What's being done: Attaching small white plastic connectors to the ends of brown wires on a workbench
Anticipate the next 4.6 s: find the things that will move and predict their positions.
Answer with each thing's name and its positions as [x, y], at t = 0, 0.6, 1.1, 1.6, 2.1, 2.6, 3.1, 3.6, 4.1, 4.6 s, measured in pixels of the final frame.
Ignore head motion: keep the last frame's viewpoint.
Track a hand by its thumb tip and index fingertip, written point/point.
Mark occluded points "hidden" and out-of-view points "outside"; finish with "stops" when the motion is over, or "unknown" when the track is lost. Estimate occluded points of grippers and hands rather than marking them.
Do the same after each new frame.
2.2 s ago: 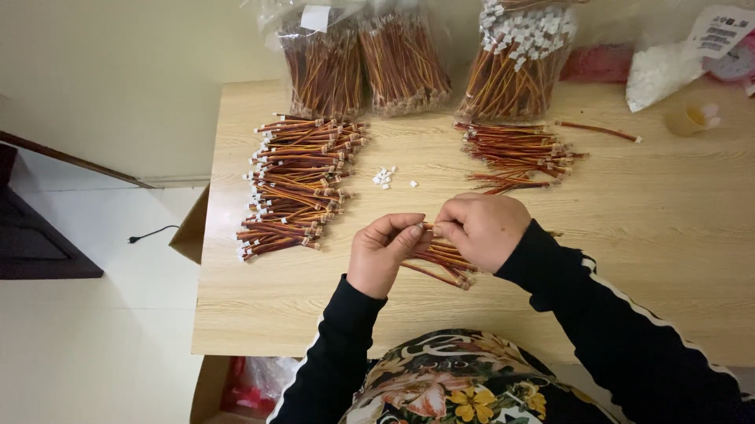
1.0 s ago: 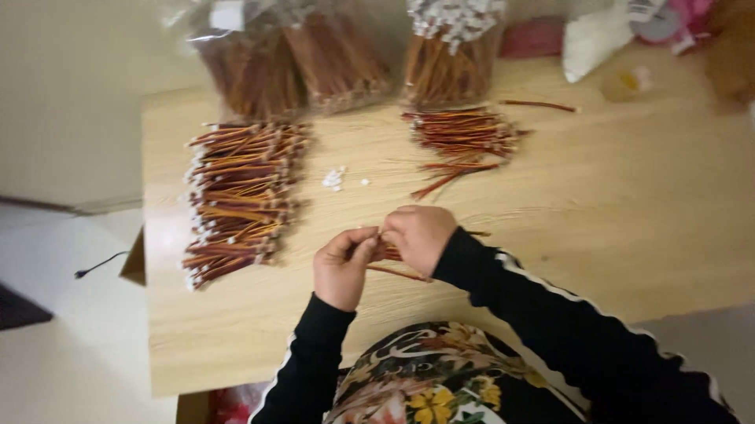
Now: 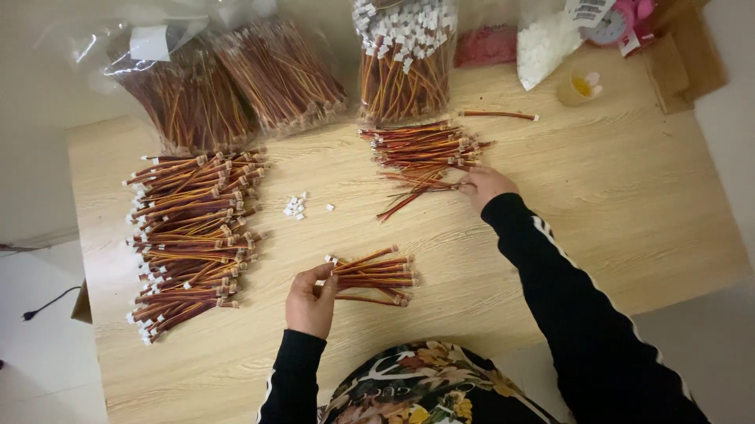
brown and orange wire: [434, 184] [436, 176] [366, 268] [359, 282] [375, 262] [361, 272] [371, 275] [376, 268] [376, 263] [376, 262]
left hand: [331, 278]/[329, 267] [344, 272]/[339, 250] [378, 317]/[377, 280] [364, 302]/[373, 296] [334, 301]/[342, 300] [332, 299]/[339, 298] [330, 298]/[334, 293] [333, 287]/[341, 284] [333, 281]/[340, 271] [338, 273]/[343, 271]
right hand: [461, 186]/[462, 180] [469, 171]/[472, 171] [394, 276]/[398, 295] [352, 299]/[347, 297] [411, 233]/[415, 249] [365, 270]/[367, 256] [358, 287]/[365, 281] [350, 283]/[356, 284] [357, 273]/[362, 276] [348, 276]/[352, 279]

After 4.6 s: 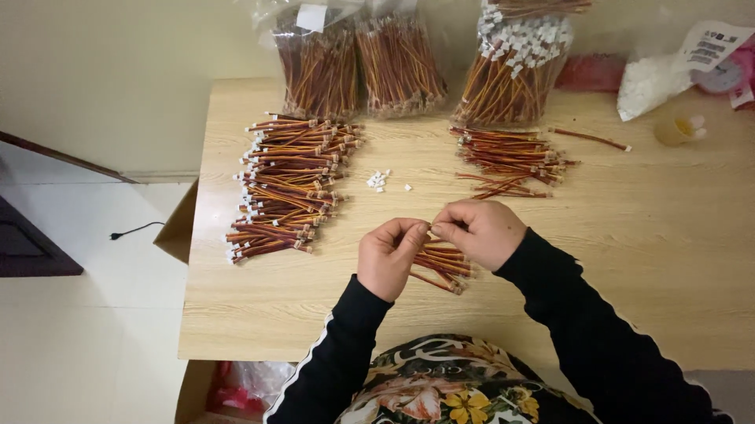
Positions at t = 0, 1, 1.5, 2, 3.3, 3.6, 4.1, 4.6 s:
brown and orange wire: [458, 228] [442, 217] [438, 235] [456, 255] [469, 221] [474, 214] [478, 212] [468, 228]
small white plastic connector: [408, 187] [408, 187] [408, 187] [408, 187] [408, 187] [409, 191] [427, 193] [419, 219]
left hand: [424, 227]/[428, 228] [419, 213]/[426, 213] [409, 220]/[416, 226] [424, 233]/[430, 239] [415, 199]/[412, 184] [412, 200]/[408, 197] [427, 199]/[430, 188] [421, 231]/[425, 204]
right hand: [435, 229]/[437, 233] [433, 211]/[434, 220] [423, 230]/[426, 237] [440, 254]/[440, 263] [453, 210]/[450, 215] [454, 205]/[453, 209] [454, 205]/[456, 205] [444, 219]/[445, 219]

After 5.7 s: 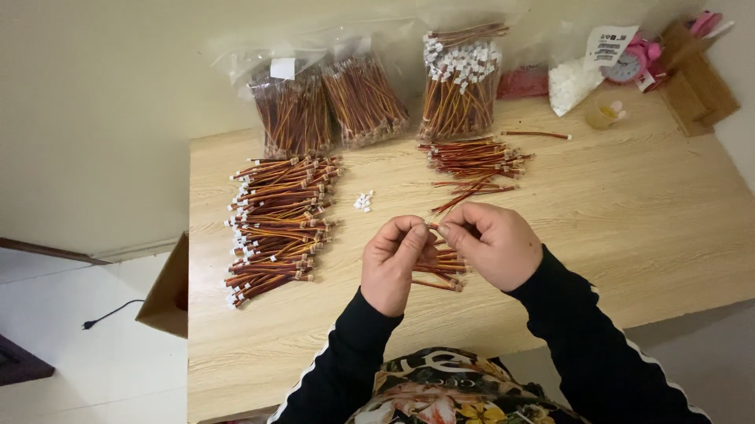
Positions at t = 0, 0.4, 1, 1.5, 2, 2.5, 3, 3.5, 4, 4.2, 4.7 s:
brown and orange wire: [467, 233] [462, 231] [460, 227] [461, 227] [458, 227] [456, 231] [455, 231] [447, 239] [448, 239] stops
small white plastic connector: [425, 226] [419, 224] [415, 219] [418, 216] [416, 218] [415, 224] [415, 224] [404, 229] [407, 231] stops
left hand: [420, 228]/[427, 230] [414, 228]/[420, 228] [412, 222]/[420, 224] [409, 221]/[417, 222] [408, 222]/[419, 222] [410, 225]/[417, 227] [411, 224]/[418, 223] [395, 227]/[404, 219] [398, 229]/[408, 223] stops
right hand: [442, 225]/[443, 233] [437, 225]/[436, 229] [435, 219]/[434, 230] [436, 218]/[434, 224] [435, 220]/[433, 225] [435, 226]/[432, 232] [434, 226]/[432, 230] [434, 236]/[436, 245] [426, 238]/[429, 243] [429, 238]/[431, 242] [433, 237]/[435, 243]

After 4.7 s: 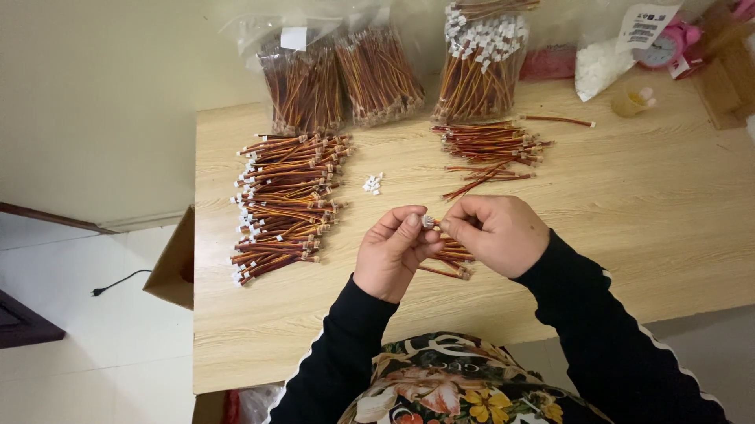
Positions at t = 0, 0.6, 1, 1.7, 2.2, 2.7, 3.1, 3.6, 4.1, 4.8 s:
left hand: [414, 218]/[423, 211] [417, 219]/[424, 212] [416, 217]/[423, 210] [412, 216]/[421, 208] [421, 220]/[425, 212] [421, 220]/[425, 213] [423, 221]/[426, 214] [429, 220]/[432, 213] [435, 222]/[438, 214] [431, 217]/[434, 210]

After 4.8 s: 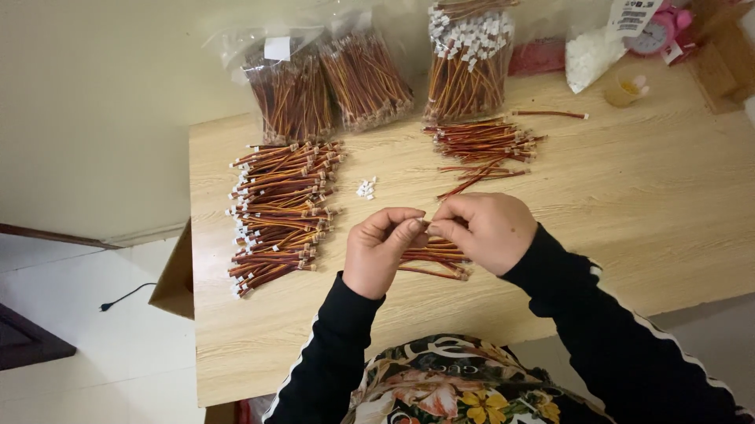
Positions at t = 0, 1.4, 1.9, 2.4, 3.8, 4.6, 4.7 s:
left hand: [420, 222]/[422, 214] [415, 219]/[418, 212] [418, 217]/[419, 210] [408, 212]/[414, 205] [418, 213]/[421, 206] stops

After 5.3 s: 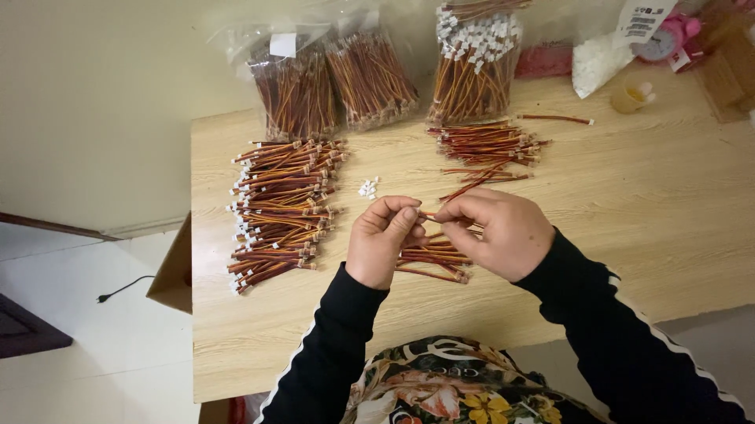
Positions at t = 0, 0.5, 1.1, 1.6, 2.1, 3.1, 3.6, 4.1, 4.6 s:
brown and orange wire: [465, 225] [467, 227] [463, 224] [464, 225] [464, 223] [484, 224] [484, 224] [461, 218] [460, 223]
left hand: [411, 209]/[417, 205] [420, 215]/[425, 209] [419, 212]/[421, 206] [419, 211]/[423, 206] [416, 210]/[420, 205] [422, 215]/[427, 209] [423, 220]/[426, 214] [408, 203]/[414, 197] [405, 203]/[413, 199]
right hand: [445, 225]/[442, 222] [448, 224]/[451, 225] [441, 220]/[451, 221] [440, 219]/[450, 219] [440, 218]/[447, 216] [439, 216]/[437, 220] [437, 216]/[439, 227] [435, 216]/[435, 219] [430, 218]/[429, 219]

